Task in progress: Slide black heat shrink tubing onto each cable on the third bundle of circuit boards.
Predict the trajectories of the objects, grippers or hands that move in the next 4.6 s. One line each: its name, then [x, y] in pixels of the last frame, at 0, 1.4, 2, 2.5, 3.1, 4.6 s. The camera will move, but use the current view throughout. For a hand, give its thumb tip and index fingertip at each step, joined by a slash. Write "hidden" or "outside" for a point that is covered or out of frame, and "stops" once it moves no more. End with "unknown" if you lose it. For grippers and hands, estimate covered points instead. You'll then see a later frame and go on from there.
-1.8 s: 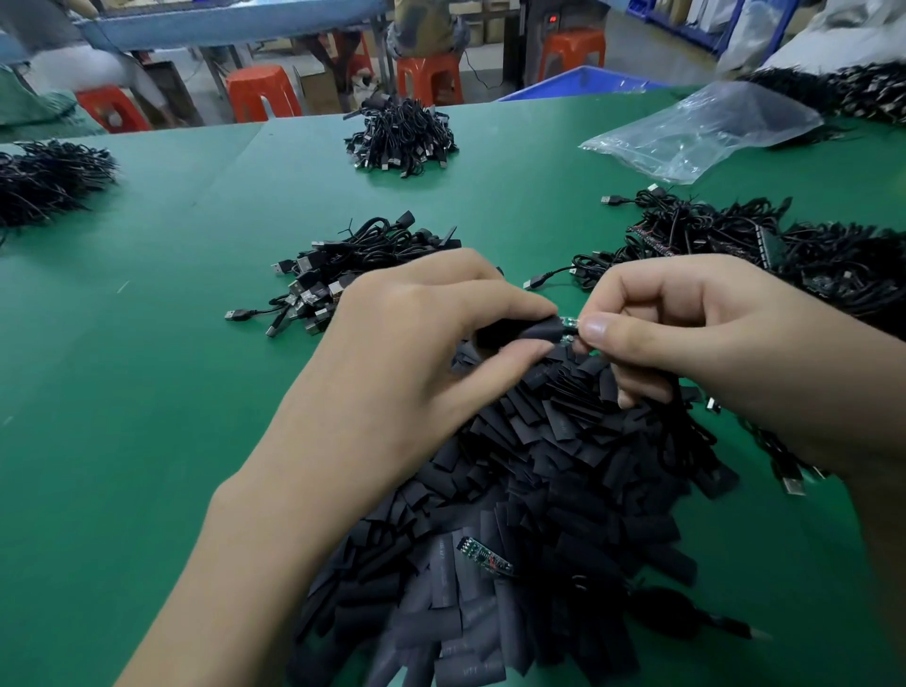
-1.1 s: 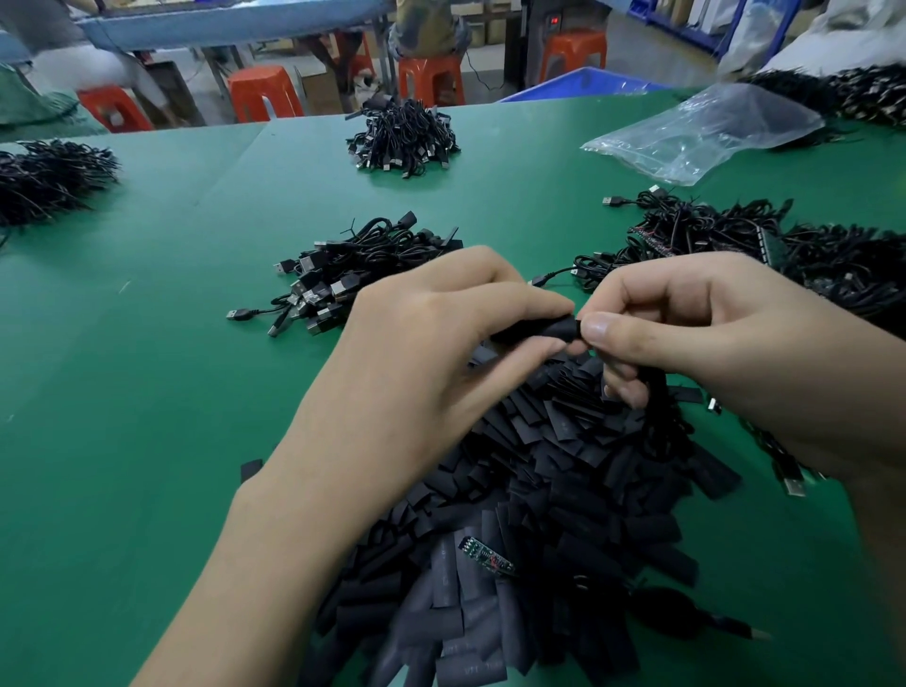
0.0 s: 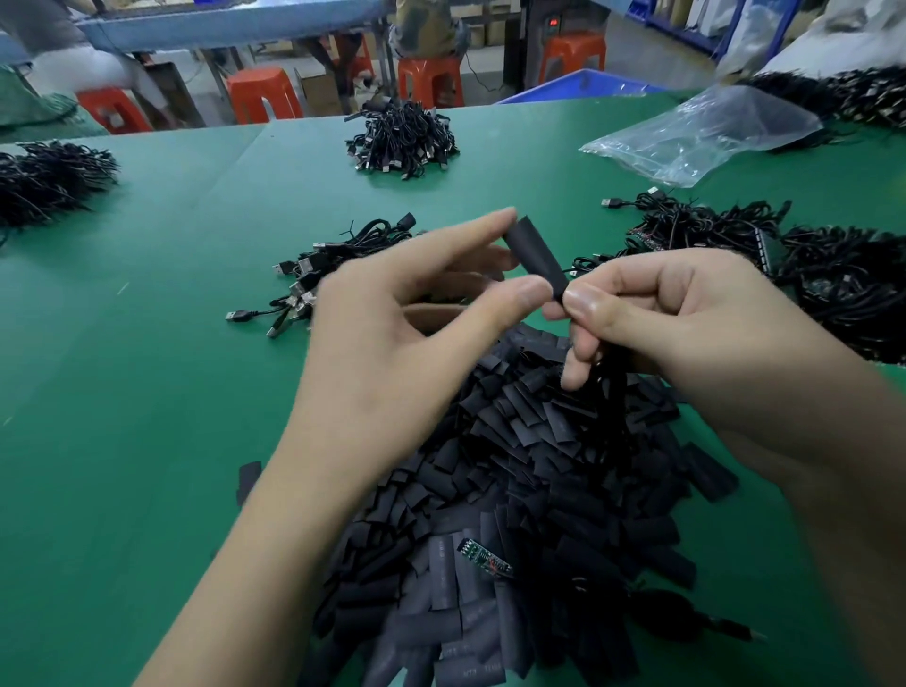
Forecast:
black USB cable with small circuit board: [609, 593] [613, 597] [646, 536] [690, 452] [688, 447] [683, 432]
left hand: [531, 294]/[505, 219] [496, 552]/[505, 511] [552, 441]/[540, 438] [510, 435]/[541, 420] [529, 403]/[531, 402] [515, 333]/[512, 304]
right hand: [561, 293]/[554, 330] [572, 305]/[569, 337] [538, 425]/[531, 433] [561, 364]/[562, 409] [557, 370]/[560, 408] [580, 331]/[614, 411]

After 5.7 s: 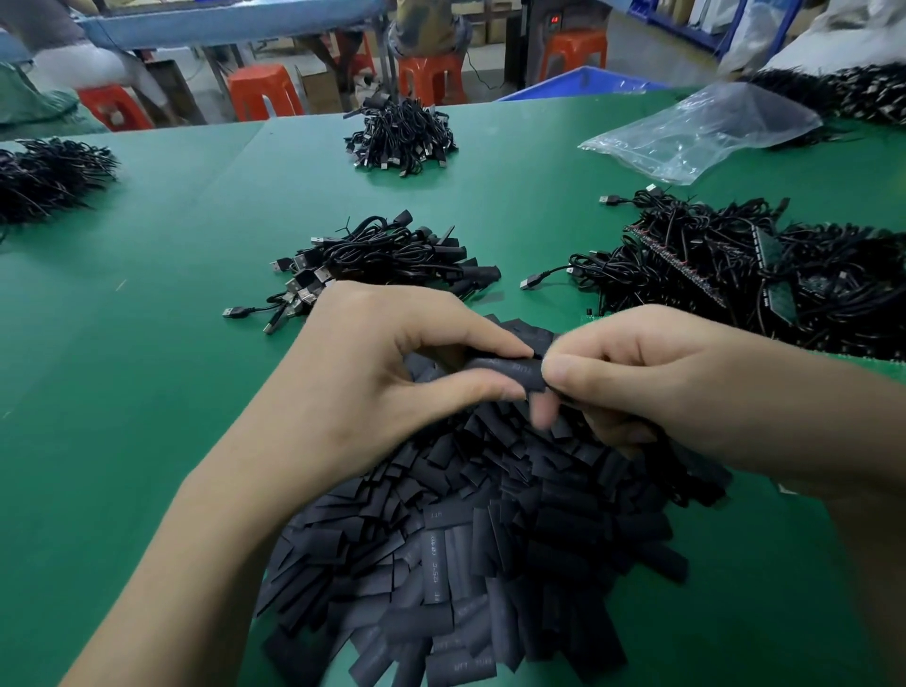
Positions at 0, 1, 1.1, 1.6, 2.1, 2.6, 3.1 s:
black USB cable with small circuit board: [654, 448] [632, 416] [629, 414] [624, 396] [629, 394] [604, 390] [517, 315]
black heat shrink tube: [507, 373] [515, 358] [512, 355] [490, 307] [515, 295] [519, 287] [567, 215]
left hand: [522, 384]/[526, 348] [530, 366]/[531, 331] [529, 362]/[530, 331] [498, 321]/[488, 270] [496, 304]/[491, 262] [473, 307]/[472, 260] [517, 351]/[510, 369]
right hand: [523, 358]/[547, 431] [559, 363]/[565, 361] [545, 359]/[556, 358] [558, 319]/[565, 360] [553, 323]/[574, 356] [542, 320]/[561, 351] [573, 269]/[560, 288]

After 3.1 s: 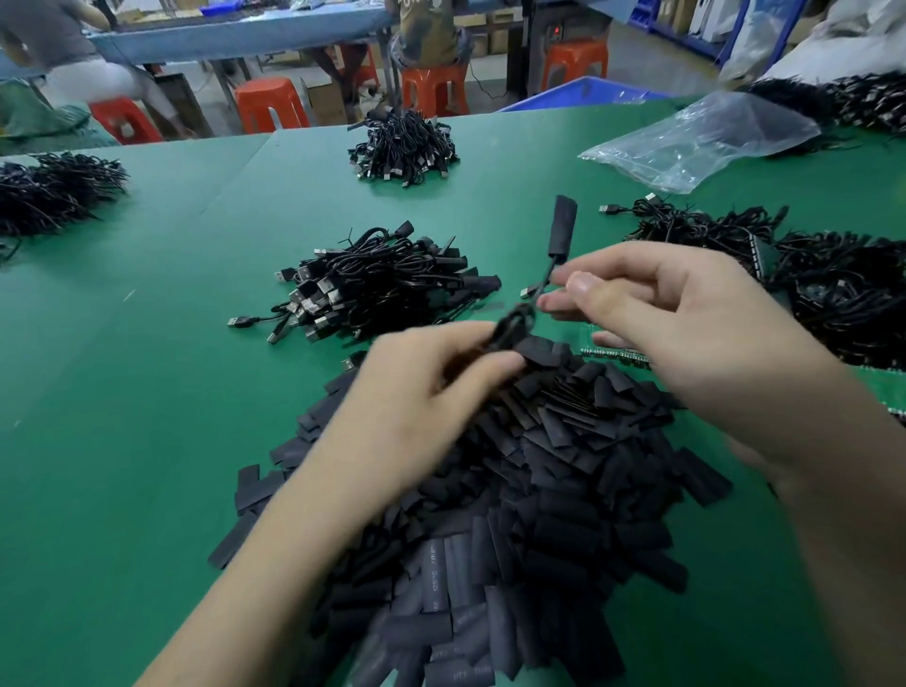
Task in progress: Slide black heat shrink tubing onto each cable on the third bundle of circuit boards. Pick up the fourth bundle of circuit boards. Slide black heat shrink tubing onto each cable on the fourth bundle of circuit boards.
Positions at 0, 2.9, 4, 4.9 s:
green circuit board strip with bundle of black cables: hidden hidden [536, 635] [522, 607]

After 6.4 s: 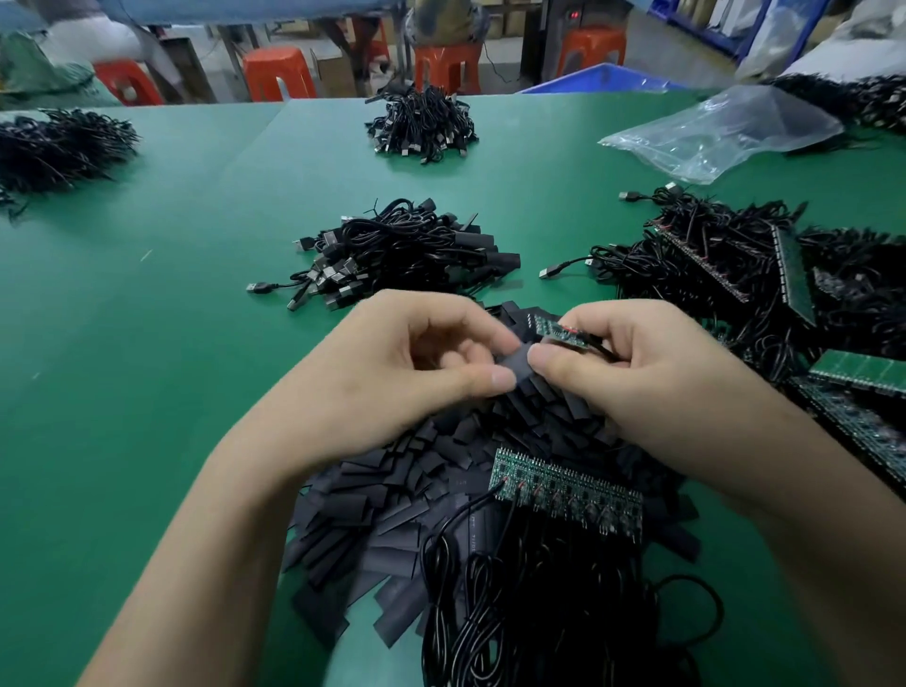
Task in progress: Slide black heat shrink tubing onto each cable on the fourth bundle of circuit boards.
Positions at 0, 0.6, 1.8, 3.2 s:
black USB cable with small circuit board: [640, 450] [672, 426] [679, 453] [655, 431]
black heat shrink tube: [515, 365] [508, 322] [514, 339] [534, 348]
left hand: [509, 384]/[512, 361] [514, 331]/[513, 304] [533, 353]/[527, 323] [540, 354]/[540, 328]
right hand: [516, 350]/[550, 378] [573, 309]/[568, 376] [564, 341]/[562, 406] [578, 351]/[576, 384]

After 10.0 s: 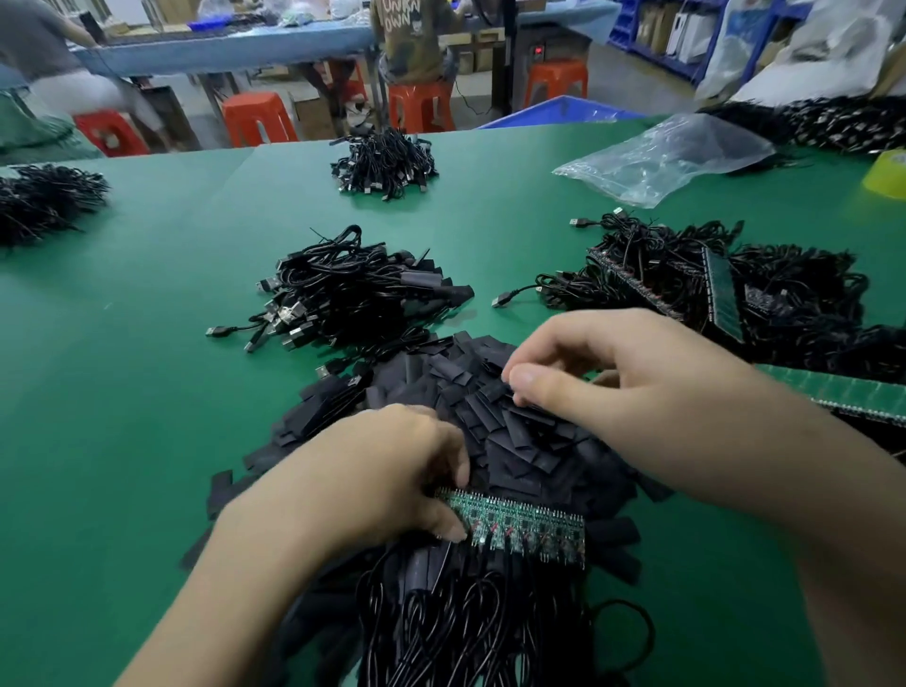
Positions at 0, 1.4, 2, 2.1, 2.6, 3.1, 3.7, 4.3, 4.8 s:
black USB cable with small circuit board: hidden [482, 437] [627, 441] [627, 457] [583, 461] [580, 456] [583, 442] [586, 460] [591, 466]
black heat shrink tube: hidden hidden hidden hidden hidden [457, 364] [444, 353] [436, 350] [443, 366]
left hand: [466, 539]/[461, 479] [463, 413]/[444, 422] [433, 395]/[450, 365] [438, 397]/[451, 377] [435, 413]/[451, 396] [456, 373]/[451, 352] [464, 364]/[455, 324] [444, 361]/[448, 322] [462, 382]/[457, 348]
right hand: [508, 369]/[510, 395] [432, 492]/[428, 471] [536, 297]/[486, 367] [523, 313]/[479, 381] [488, 360]/[482, 410] [475, 338]/[491, 396] [501, 314]/[484, 377] [503, 341]/[527, 420] [498, 347]/[508, 412]

